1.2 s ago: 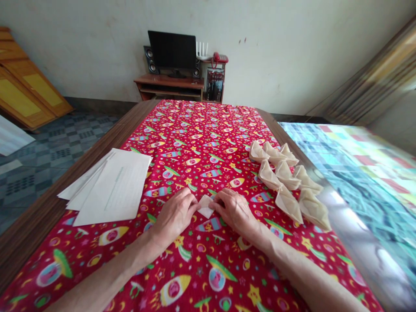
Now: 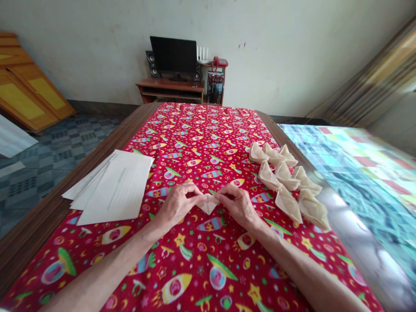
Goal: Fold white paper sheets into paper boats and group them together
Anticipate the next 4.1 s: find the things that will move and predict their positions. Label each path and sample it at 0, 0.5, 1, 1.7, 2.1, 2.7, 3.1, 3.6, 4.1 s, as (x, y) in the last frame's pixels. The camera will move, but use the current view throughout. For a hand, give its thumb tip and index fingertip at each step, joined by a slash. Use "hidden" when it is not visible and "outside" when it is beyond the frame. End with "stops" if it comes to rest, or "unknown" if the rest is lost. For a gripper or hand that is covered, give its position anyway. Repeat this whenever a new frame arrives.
left hand: (207, 197)/(203, 201) (207, 194)/(204, 200) (193, 185)/(191, 189) (192, 197)/(205, 190) (200, 216)/(215, 200) (192, 217)/(203, 205) (192, 197)/(197, 190) (201, 196)/(205, 193) (203, 197)/(204, 194)
right hand: (215, 196)/(216, 199) (214, 197)/(213, 201) (224, 190)/(224, 197) (226, 194)/(227, 200) (227, 196)/(225, 196) (222, 211)/(215, 206) (219, 203)/(217, 196) (221, 205)/(221, 210) (218, 213)/(218, 215)

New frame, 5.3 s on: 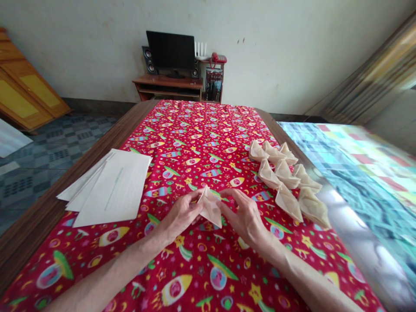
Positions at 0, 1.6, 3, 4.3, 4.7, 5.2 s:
white folded paper boat: (211, 206) (293, 198) (290, 203) stops
white paper sheet: (116, 186) (116, 186) (116, 186) (116, 186) (117, 186) (142, 190)
left hand: (210, 202)/(212, 191) (208, 210)/(217, 205) (207, 212)/(218, 208) (135, 216)/(137, 195) (134, 210)/(132, 208) (164, 214)/(161, 219)
right hand: (221, 204)/(220, 202) (302, 197)/(300, 203) (294, 200)/(291, 206) (230, 213)/(231, 221) stops

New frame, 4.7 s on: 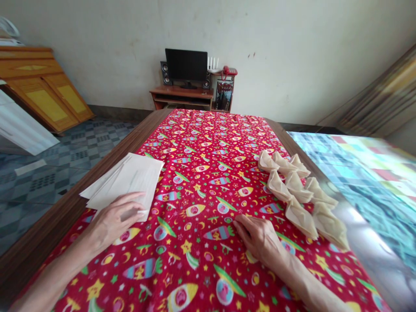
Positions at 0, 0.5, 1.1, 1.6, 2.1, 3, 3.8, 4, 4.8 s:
white paper sheet: (132, 188) (155, 193) (206, 210) (211, 216) (213, 217) (214, 203) stops
left hand: (145, 213)/(143, 210) (173, 218)/(171, 223) (232, 248)/(224, 243) (199, 252)/(209, 219) (189, 227)/(205, 225) (197, 206)/(188, 216) (217, 222)/(227, 208) (215, 224)/(226, 209) (214, 225)/(226, 211)
right hand: (238, 223)/(239, 231) (237, 223)/(240, 232) (234, 234)/(227, 232) (239, 227)/(234, 226) (243, 240)/(233, 228) (234, 206)/(239, 217) (231, 204)/(234, 212) (231, 204)/(235, 212) (231, 204)/(237, 213)

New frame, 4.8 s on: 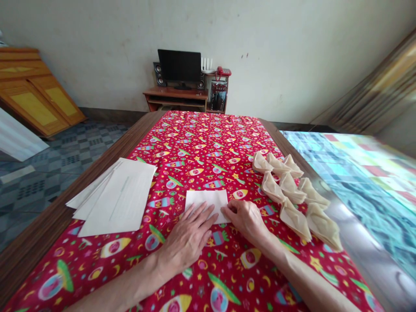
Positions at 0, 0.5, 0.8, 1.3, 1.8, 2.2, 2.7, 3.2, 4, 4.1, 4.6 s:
white paper sheet: (207, 206) (207, 207) (207, 205) (207, 207) (207, 208) (207, 207) (209, 206) (209, 217) (212, 210) stops
left hand: (208, 230)/(220, 215) (209, 232)/(222, 217) (208, 233)/(221, 216) (195, 237)/(209, 221) (181, 238)/(193, 223) (194, 226)/(203, 213) (190, 220)/(201, 208) (187, 221)/(202, 215) (198, 222)/(198, 226) (198, 217)/(195, 225) (200, 208)/(193, 216)
right hand: (225, 208)/(232, 216) (227, 212)/(224, 206) (215, 242)/(210, 220) (224, 241)/(216, 223) (233, 235)/(223, 225) (214, 230)/(207, 225) (211, 228)/(210, 227) (232, 237)/(220, 229) (229, 220)/(230, 228) (229, 216)/(233, 227) (227, 209)/(230, 216)

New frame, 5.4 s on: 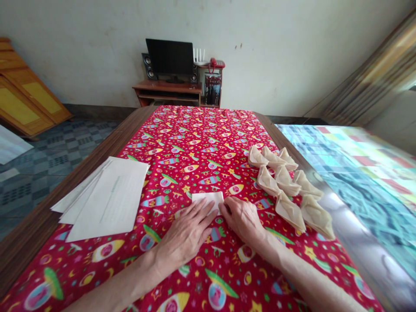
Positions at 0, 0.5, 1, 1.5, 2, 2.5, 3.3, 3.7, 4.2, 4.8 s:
white paper sheet: (208, 204) (208, 204) (208, 205) (208, 204) (207, 205) (214, 194) (212, 199) stops
left hand: (210, 229)/(220, 212) (211, 229)/(221, 211) (193, 232)/(205, 215) (194, 214)/(199, 214) (198, 211)/(198, 202) (195, 209)/(195, 188) (203, 214)/(200, 221) (203, 208)/(198, 213) (201, 209)/(198, 215) (207, 218)/(216, 213)
right hand: (222, 205)/(227, 211) (223, 231)/(213, 216) (229, 232)/(218, 217) (229, 215)/(224, 210) (222, 211)/(226, 215) (229, 212)/(226, 214) (223, 219)/(222, 222) (223, 224)/(218, 221) stops

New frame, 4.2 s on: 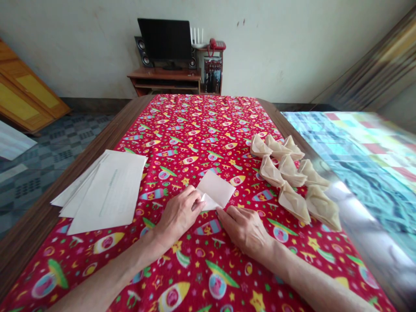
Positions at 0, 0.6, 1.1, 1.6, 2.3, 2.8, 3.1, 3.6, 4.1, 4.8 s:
white paper sheet: (214, 191) (213, 192) (212, 191) (211, 192) (213, 192) (214, 194) (215, 199) (211, 196) (209, 194) (208, 192)
left hand: (202, 201)/(198, 207) (207, 211)/(217, 205) (201, 216)/(215, 206) (183, 221)/(205, 211) (201, 216)/(211, 205) (197, 203)/(206, 197) (197, 206)/(211, 200) (188, 219)/(209, 207) (188, 220)/(209, 207) (194, 223)/(214, 210)
right hand: (223, 219)/(219, 213) (224, 216)/(219, 214) (224, 217)/(220, 214) (228, 221)/(223, 215) (234, 210)/(229, 205) (234, 202)/(227, 197) (229, 224)/(219, 216) (222, 211)/(221, 212) (216, 196)/(219, 198) (216, 195)/(221, 198)

